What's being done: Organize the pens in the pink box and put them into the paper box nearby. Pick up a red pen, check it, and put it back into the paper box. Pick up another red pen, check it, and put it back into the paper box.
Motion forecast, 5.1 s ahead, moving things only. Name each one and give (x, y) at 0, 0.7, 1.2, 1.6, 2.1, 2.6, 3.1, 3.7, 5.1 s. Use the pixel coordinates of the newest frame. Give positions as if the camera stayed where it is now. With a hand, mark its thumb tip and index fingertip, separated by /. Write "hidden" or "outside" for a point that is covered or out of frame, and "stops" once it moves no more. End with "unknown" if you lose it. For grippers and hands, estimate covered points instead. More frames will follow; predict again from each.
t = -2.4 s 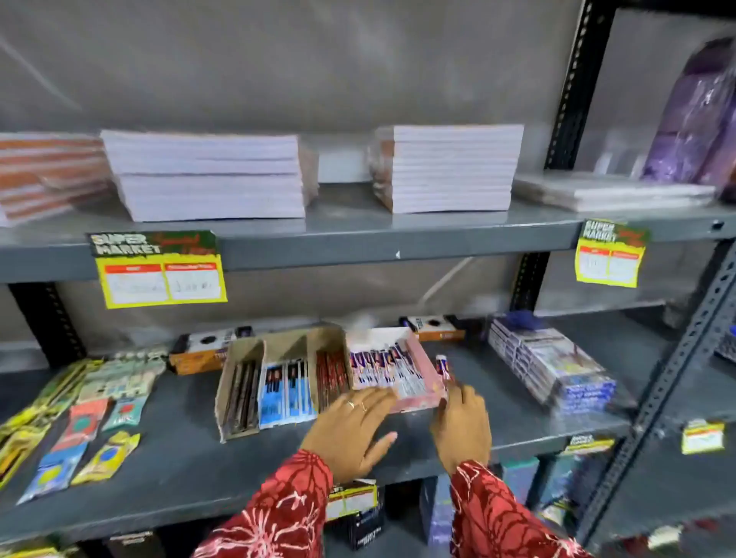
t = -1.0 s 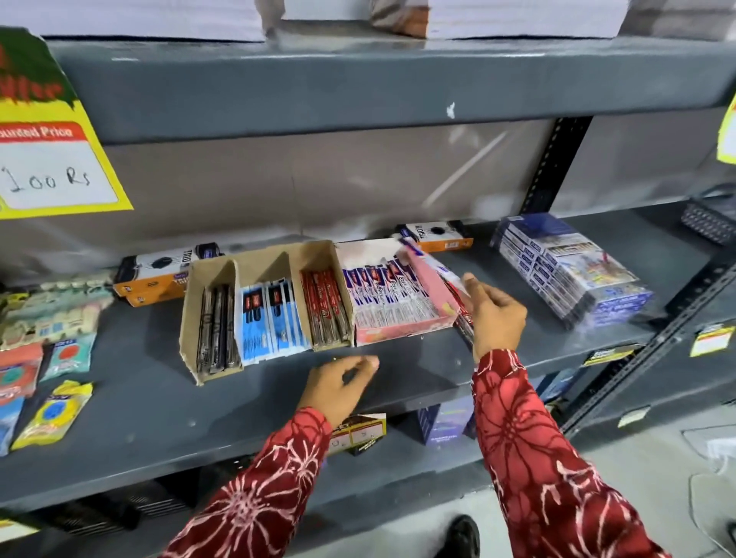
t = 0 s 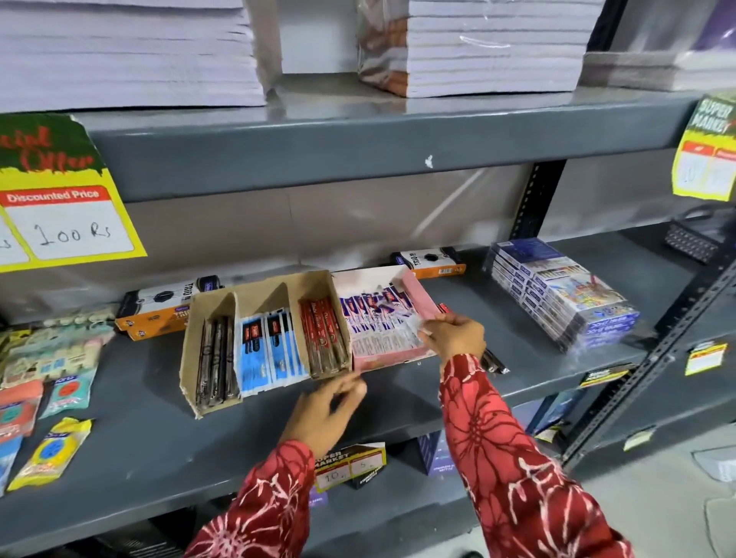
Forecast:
red packaged pen: hidden (453, 328) (446, 297) (336, 333) (312, 339) (311, 336) (333, 335) hidden hidden
red packaged pen: hidden hidden hidden (459, 342) (459, 342) (459, 342) (459, 342) (457, 336) (283, 338)
left hand: (363, 386)/(368, 370) (379, 435)/(376, 389) (365, 386)/(366, 377) (298, 323)/(307, 320) (273, 330)/(271, 329) (243, 325)/(268, 328) (340, 416)/(333, 380) (339, 430)/(337, 382) (229, 324)/(249, 320)
right hand: (418, 321)/(426, 318) (459, 359)/(470, 357) (458, 324)/(456, 320) (369, 363)/(363, 346) (370, 362)/(361, 353) (370, 354)/(370, 348) (341, 311)/(352, 335) (471, 370)/(475, 365) (341, 338)/(337, 328)

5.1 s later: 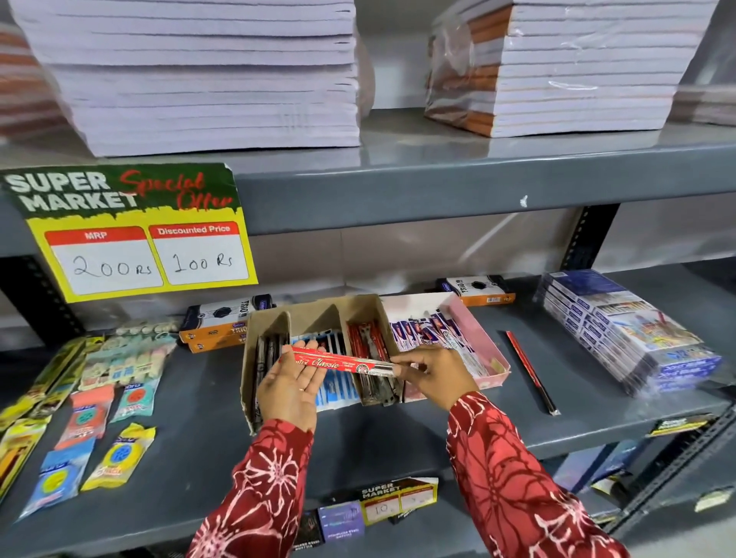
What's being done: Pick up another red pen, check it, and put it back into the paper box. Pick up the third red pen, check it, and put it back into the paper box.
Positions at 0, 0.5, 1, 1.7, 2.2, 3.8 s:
red packaged pen: (343, 362) (385, 358) hidden hidden hidden hidden
red packaged pen: (531, 372) (531, 372) (529, 365) (531, 338) (370, 377) hidden
left hand: (289, 345)/(307, 342) (382, 438)/(378, 419) (404, 482)/(398, 431) (407, 464)/(397, 437) (335, 353)/(347, 354) (412, 355)/(399, 320)
right hand: (394, 366)/(389, 355) (393, 341)/(405, 360) (525, 388)/(535, 385) (531, 372)/(531, 363) (416, 399)/(429, 389) (427, 356)/(423, 345)

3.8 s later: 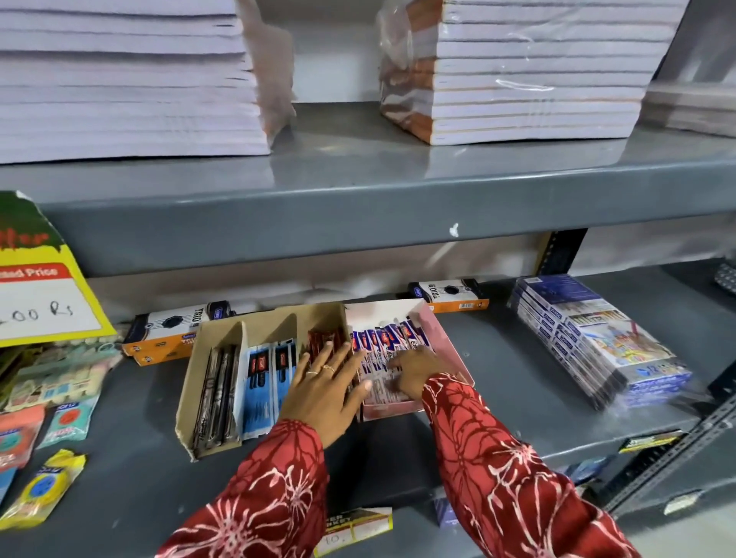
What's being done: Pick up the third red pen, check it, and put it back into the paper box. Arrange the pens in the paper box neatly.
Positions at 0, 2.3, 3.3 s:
left hand: (362, 379)/(356, 335) (249, 379)/(251, 337) (233, 382)/(229, 355)
right hand: (388, 371)/(386, 358) (288, 365)/(288, 325) (269, 413)/(267, 374)

